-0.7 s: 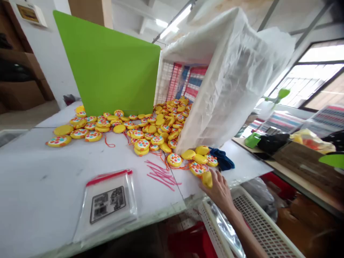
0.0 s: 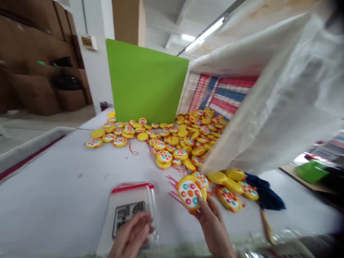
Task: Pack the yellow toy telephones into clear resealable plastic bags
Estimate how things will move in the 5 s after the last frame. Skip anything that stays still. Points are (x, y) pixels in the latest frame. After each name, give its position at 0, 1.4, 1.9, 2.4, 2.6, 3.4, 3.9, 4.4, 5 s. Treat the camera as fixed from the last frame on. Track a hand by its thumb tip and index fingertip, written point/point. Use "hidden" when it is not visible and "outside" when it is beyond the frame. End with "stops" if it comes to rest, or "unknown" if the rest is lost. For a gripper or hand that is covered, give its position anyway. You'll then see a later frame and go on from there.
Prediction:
yellow duck toy telephone: (191, 193) (139, 186) (132, 147) stops
yellow duck toy telephone: (164, 157) (164, 157) (163, 157) (159, 159) (139, 175) (137, 179) (132, 187) (131, 181) (156, 166)
right hand: (199, 197)/(196, 192) (143, 192)/(139, 170) (152, 160)/(152, 150) (155, 161)/(157, 151) (142, 179)/(138, 161) (143, 170)/(143, 172) (140, 175)/(136, 176) (141, 179)/(141, 166) (158, 164)/(158, 161)

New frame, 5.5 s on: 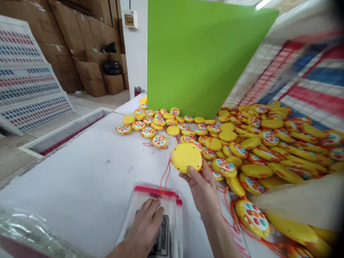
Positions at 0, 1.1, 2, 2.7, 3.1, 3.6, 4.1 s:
yellow duck toy telephone: (187, 158) (169, 194) (169, 195) (173, 197) (180, 217) (163, 194) (166, 200)
clear resealable plastic bag: (156, 226) (156, 226) (156, 226) (156, 226) (148, 239) (151, 238) (138, 243)
left hand: (157, 216)/(165, 216) (159, 192)/(161, 184) (163, 198)/(162, 185) (157, 210)/(162, 206) (151, 214)/(163, 200) (163, 215)/(165, 219) (147, 192)/(150, 197)
right hand: (190, 168)/(196, 154) (171, 203)/(179, 186) (171, 203)/(176, 187) (178, 203)/(180, 190) (187, 223)/(186, 208) (166, 203)/(170, 185) (174, 211)/(176, 190)

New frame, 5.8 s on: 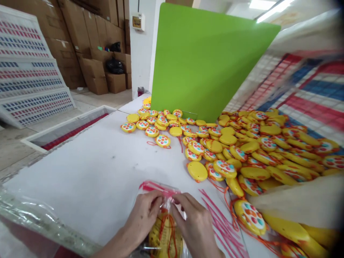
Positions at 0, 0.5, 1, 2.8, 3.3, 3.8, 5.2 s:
yellow duck toy telephone: (197, 171) (197, 171) (197, 171) (183, 182) (179, 184) (173, 187) (164, 193)
wooden-handled pointed tool: hidden hidden hidden outside outside hidden (199, 210)
pink peel-off strip: hidden (211, 213) (209, 234) hidden hidden hidden hidden
left hand: (164, 197)/(168, 205) (162, 194)/(162, 205) (164, 194)/(163, 201) (183, 177)/(184, 174) unknown
right hand: (176, 203)/(173, 203) (230, 219)/(230, 220) (227, 233)/(224, 228) (188, 197)/(193, 178) outside unknown

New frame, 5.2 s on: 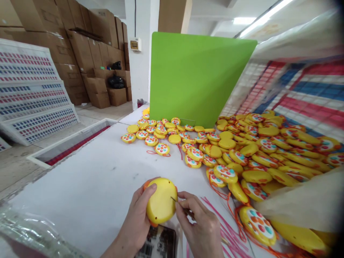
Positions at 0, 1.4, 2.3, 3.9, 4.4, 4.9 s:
yellow duck toy telephone: (161, 201) (156, 200) (155, 200) hidden hidden (200, 188)
wooden-handled pointed tool: (188, 211) (179, 211) (180, 212) outside hidden hidden
left hand: (157, 183)/(158, 180) (151, 184)/(153, 178) (150, 186)/(152, 179) unknown
right hand: (180, 205)/(178, 212) (174, 205)/(173, 213) (173, 205)/(173, 213) outside unknown

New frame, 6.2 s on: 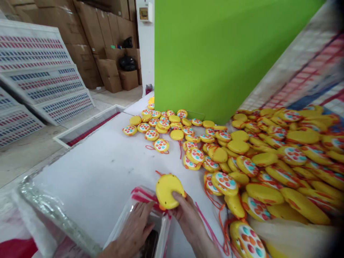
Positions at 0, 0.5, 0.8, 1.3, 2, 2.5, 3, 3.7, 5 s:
yellow duck toy telephone: (161, 145) (161, 145) (161, 145) (161, 145) (161, 145) (161, 145) (161, 145) (161, 145) (158, 156)
yellow duck toy telephone: (170, 191) (161, 252) (164, 206) (153, 220) outside (133, 255) (139, 249) (139, 248) hidden
clear resealable plastic bag: (145, 231) (140, 239) (143, 243) (137, 247) (134, 256) (136, 249) (139, 246) (137, 245) hidden
left hand: (149, 223)/(156, 206) (153, 219)/(159, 217) (153, 224)/(156, 225) (136, 209)/(139, 207) (137, 217)/(139, 224) (137, 214)/(140, 222) (136, 208)/(137, 212) (131, 205)/(131, 208) unknown
right hand: (173, 191)/(170, 188) (165, 253)/(161, 235) (168, 218)/(170, 200) (162, 227)/(163, 203) (142, 223)/(138, 223) (155, 210)/(153, 212) unknown

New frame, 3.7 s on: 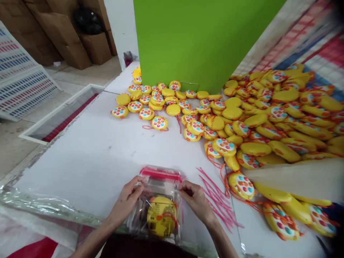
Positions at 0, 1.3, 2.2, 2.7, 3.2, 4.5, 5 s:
yellow duck toy telephone: (160, 123) (158, 134) (168, 162) (172, 176) (178, 189) (160, 218) (156, 220)
clear resealable plastic bag: hidden (149, 186) (149, 186) (149, 186) (154, 206) (147, 217) (145, 223)
right hand: (181, 190)/(180, 194) (161, 138)/(158, 129) (173, 160)/(173, 157) (180, 176)/(180, 171) (183, 190)/(182, 181) (169, 198)/(168, 204) (157, 185)/(153, 189)

